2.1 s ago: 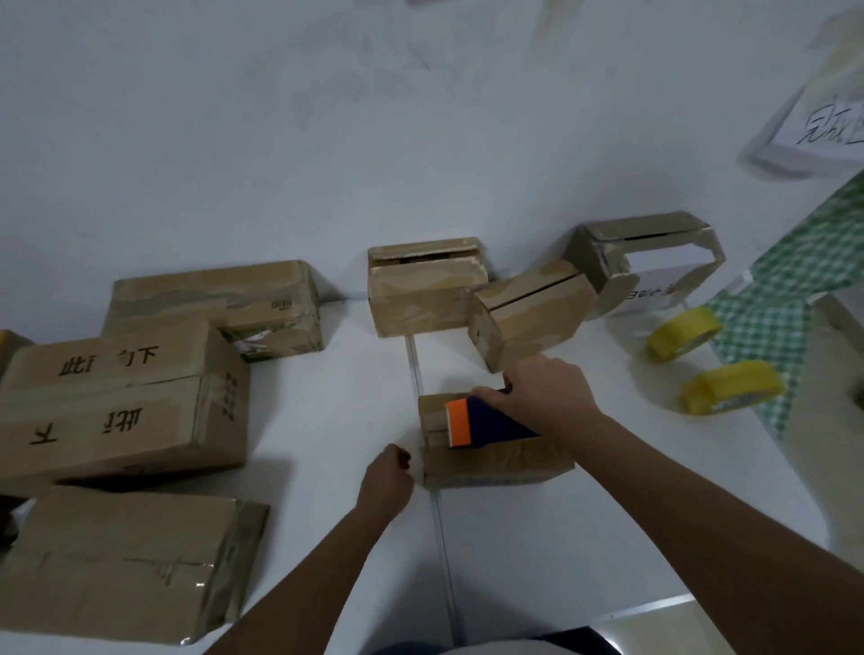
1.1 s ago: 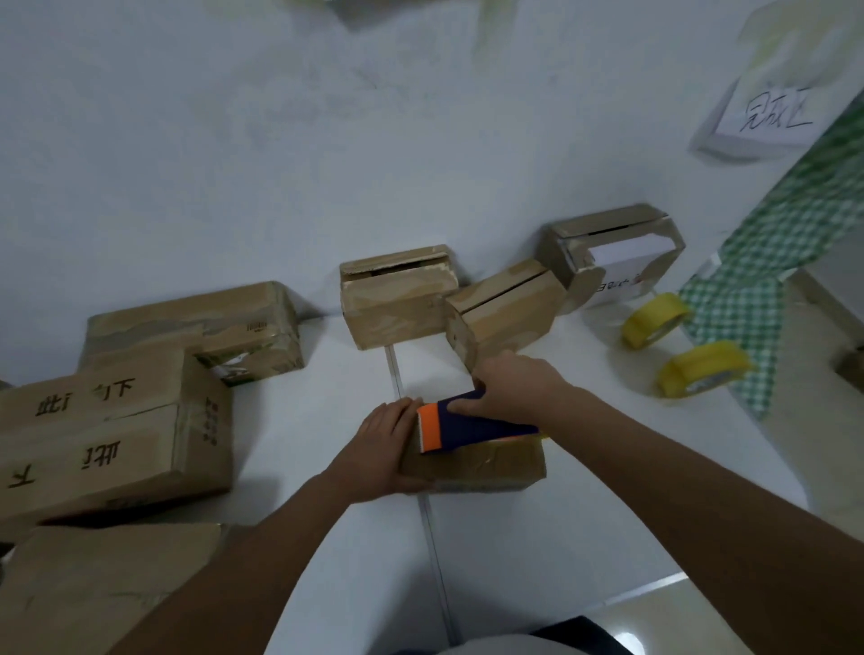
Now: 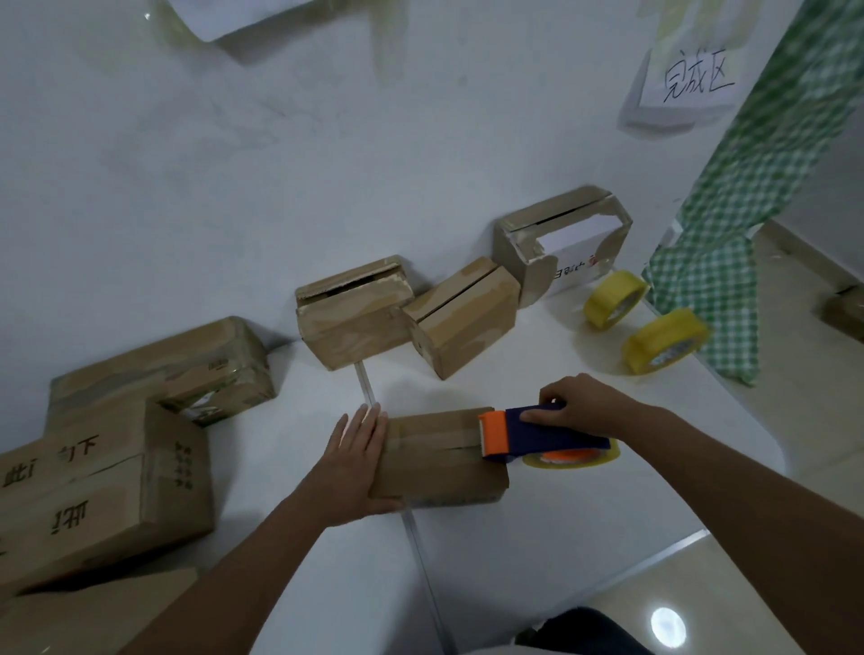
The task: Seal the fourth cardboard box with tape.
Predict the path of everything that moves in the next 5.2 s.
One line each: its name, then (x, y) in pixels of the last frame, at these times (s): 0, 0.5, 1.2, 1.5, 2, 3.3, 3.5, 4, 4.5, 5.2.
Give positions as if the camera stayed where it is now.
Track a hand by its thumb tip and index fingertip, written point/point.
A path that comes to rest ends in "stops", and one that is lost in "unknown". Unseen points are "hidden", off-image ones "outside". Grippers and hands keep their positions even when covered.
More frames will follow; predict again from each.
small brown cardboard box: (436, 459) (387, 465) (350, 468) (354, 467) (365, 466) (368, 462) (366, 461) (358, 460) (320, 422) (288, 458)
orange and blue tape dispenser: (544, 435) (498, 458) (466, 474) (511, 481) (516, 488) (521, 488) (494, 489) (511, 434) (496, 429) (489, 436)
left hand: (410, 499)/(387, 410) (424, 509)/(413, 422) (408, 517)/(398, 419) (408, 516)/(398, 420) (426, 475)/(421, 417) (441, 463)/(425, 424) (445, 467)/(425, 426) (431, 500)/(427, 445) (381, 473)/(389, 437) (341, 454)/(352, 420)
right hand: (519, 411)/(540, 417) (484, 434)/(504, 441) (456, 451)/(475, 456) (496, 457)/(514, 463) (500, 467)/(521, 471) (505, 465)/(540, 473) (481, 465)/(515, 478) (509, 410)/(537, 430) (483, 448)/(475, 431) (382, 473)/(366, 468)

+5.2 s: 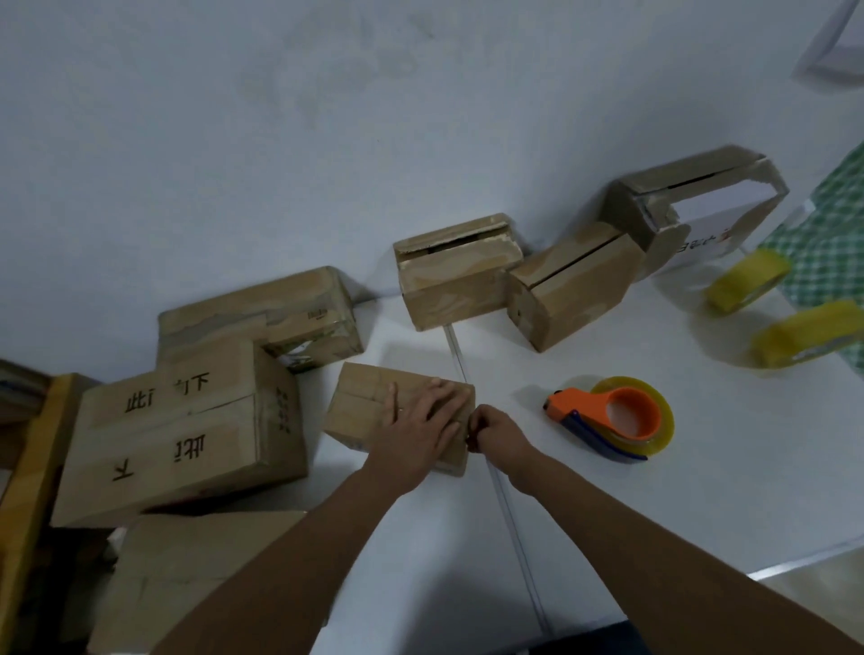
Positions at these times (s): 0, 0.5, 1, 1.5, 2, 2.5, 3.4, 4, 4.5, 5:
small brown cardboard box: (400, 416) (421, 410) (439, 399) (445, 402) (470, 393) stops
orange and blue tape dispenser: (612, 417) (612, 417) (611, 418) (609, 412) (597, 414) (586, 435) (595, 424) (594, 408) (590, 403) (587, 401)
left hand: (450, 418)/(459, 385) (459, 445)/(485, 422) (465, 470)/(463, 418) (447, 467)/(464, 413) (499, 451)/(494, 405) (507, 397)/(521, 410) (438, 412)/(448, 411) (423, 451)/(424, 449) (428, 456)/(428, 456) (445, 442)/(433, 458)
right hand: (489, 442)/(475, 436) (498, 442)/(488, 400) (550, 436)/(553, 407) (610, 441)/(612, 406) (626, 426)/(612, 403) (586, 397)/(588, 403) (561, 390)/(593, 405) (562, 382)/(609, 391) (553, 379)/(601, 382) (551, 380)/(593, 383)

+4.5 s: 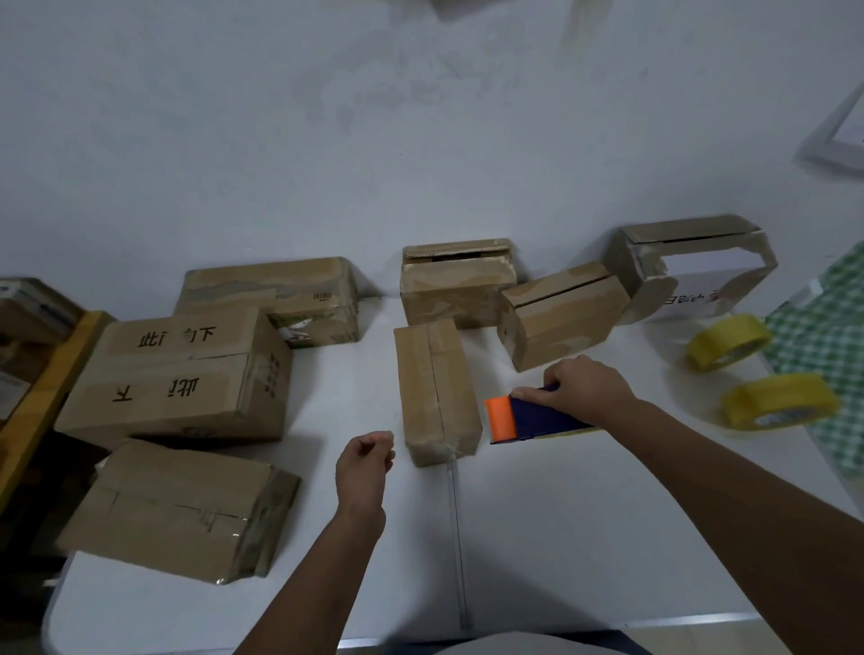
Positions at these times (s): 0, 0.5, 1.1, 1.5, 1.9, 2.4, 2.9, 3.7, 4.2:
small brown cardboard box: (437, 392) (437, 392) (429, 379) (432, 378) (432, 378) (439, 374) (433, 374) stops
orange and blue tape dispenser: (543, 417) (542, 417) (525, 430) (525, 433) (527, 433) (531, 438) (554, 435) (531, 408) (555, 410)
left hand: (388, 437)/(389, 437) (406, 428)/(394, 442) (398, 412)/(377, 418) (400, 411)/(362, 408) (424, 404)/(423, 400) (461, 395)/(469, 366) (451, 398)/(458, 369) stops
right hand: (512, 389)/(557, 401) (512, 390)/(551, 402) (500, 398)/(540, 422) (500, 398)/(540, 425) (506, 398)/(541, 424) (508, 403)/(544, 424) (536, 401)/(578, 428) (537, 396)/(557, 408) (535, 427)/(524, 400)

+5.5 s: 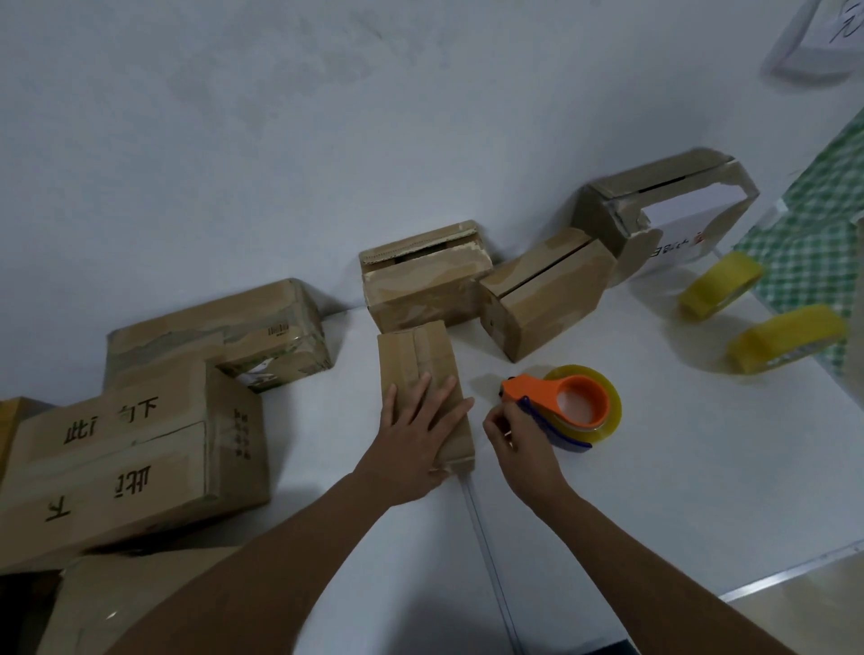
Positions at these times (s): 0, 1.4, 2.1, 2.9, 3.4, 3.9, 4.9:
small brown cardboard box: (424, 397) (422, 395) (413, 413) stops
left hand: (456, 475)/(467, 398) (455, 471)/(465, 397) (354, 466)/(374, 469) (376, 480)/(384, 480) (386, 464)/(392, 467) (396, 489)/(383, 490) (387, 482)/(401, 451)
right hand: (488, 425)/(488, 433) (467, 424)/(463, 399) (403, 484)/(397, 411) (400, 487)/(394, 418) (397, 485)/(395, 417) (395, 486)/(395, 416) (427, 490)/(397, 416)

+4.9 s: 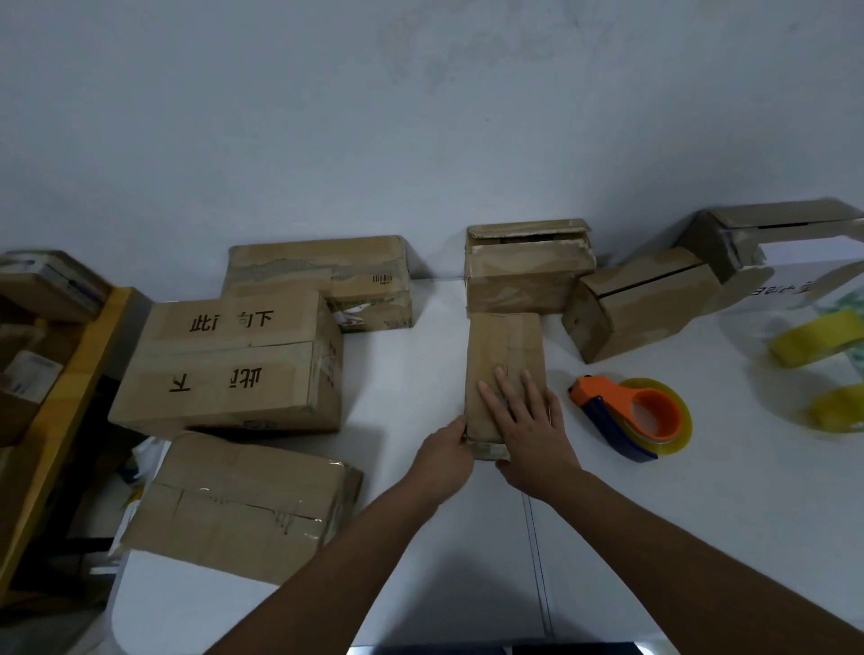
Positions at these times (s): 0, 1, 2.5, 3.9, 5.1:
small brown cardboard box: (506, 384) (483, 401) (501, 388) (520, 371) (520, 371)
orange and blue tape dispenser: (632, 415) (632, 415) (632, 411) (614, 437) (638, 444)
left hand: (468, 437)/(482, 414) (463, 389)/(453, 350) (500, 457)/(507, 384) (554, 382)/(551, 393) (454, 386)/(460, 391)
right hand: (496, 455)/(490, 380) (549, 404)/(562, 363) (611, 436)/(627, 408) (636, 397)/(637, 414) (629, 407)/(639, 411)

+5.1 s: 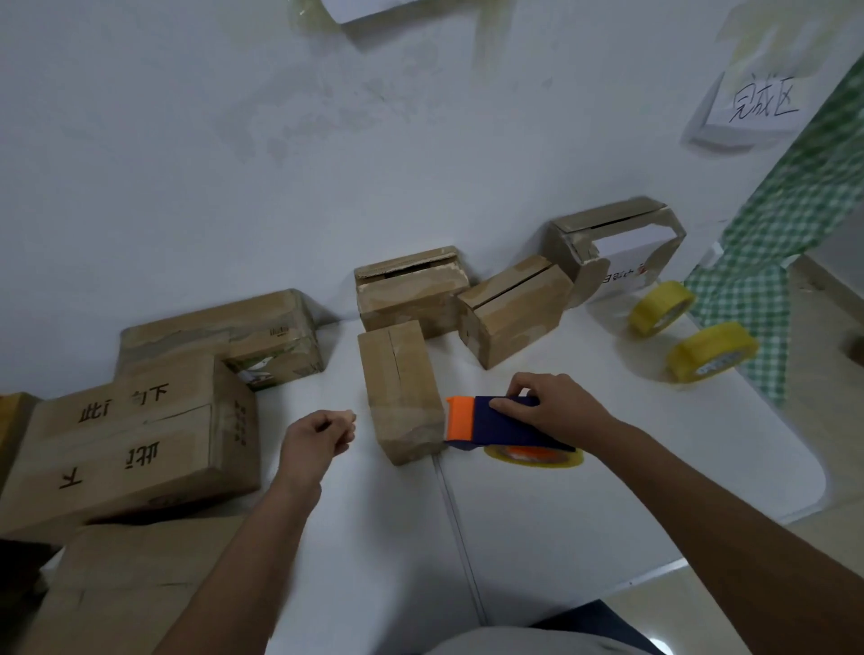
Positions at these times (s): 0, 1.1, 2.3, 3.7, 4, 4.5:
small brown cardboard box: (401, 392) (401, 392) (400, 379) (399, 374) (397, 371) (404, 371)
orange and blue tape dispenser: (513, 428) (503, 405) (492, 416) (487, 420) (485, 417) (519, 418)
left hand: (349, 415)/(354, 419) (345, 436)/(360, 440) (377, 415)/(359, 432) (428, 386)/(426, 358) stops
right hand: (492, 398)/(506, 400) (483, 386)/(503, 383) (473, 394)/(493, 397) (471, 395)/(492, 399) (473, 399)/(494, 401) (506, 397)/(524, 401)

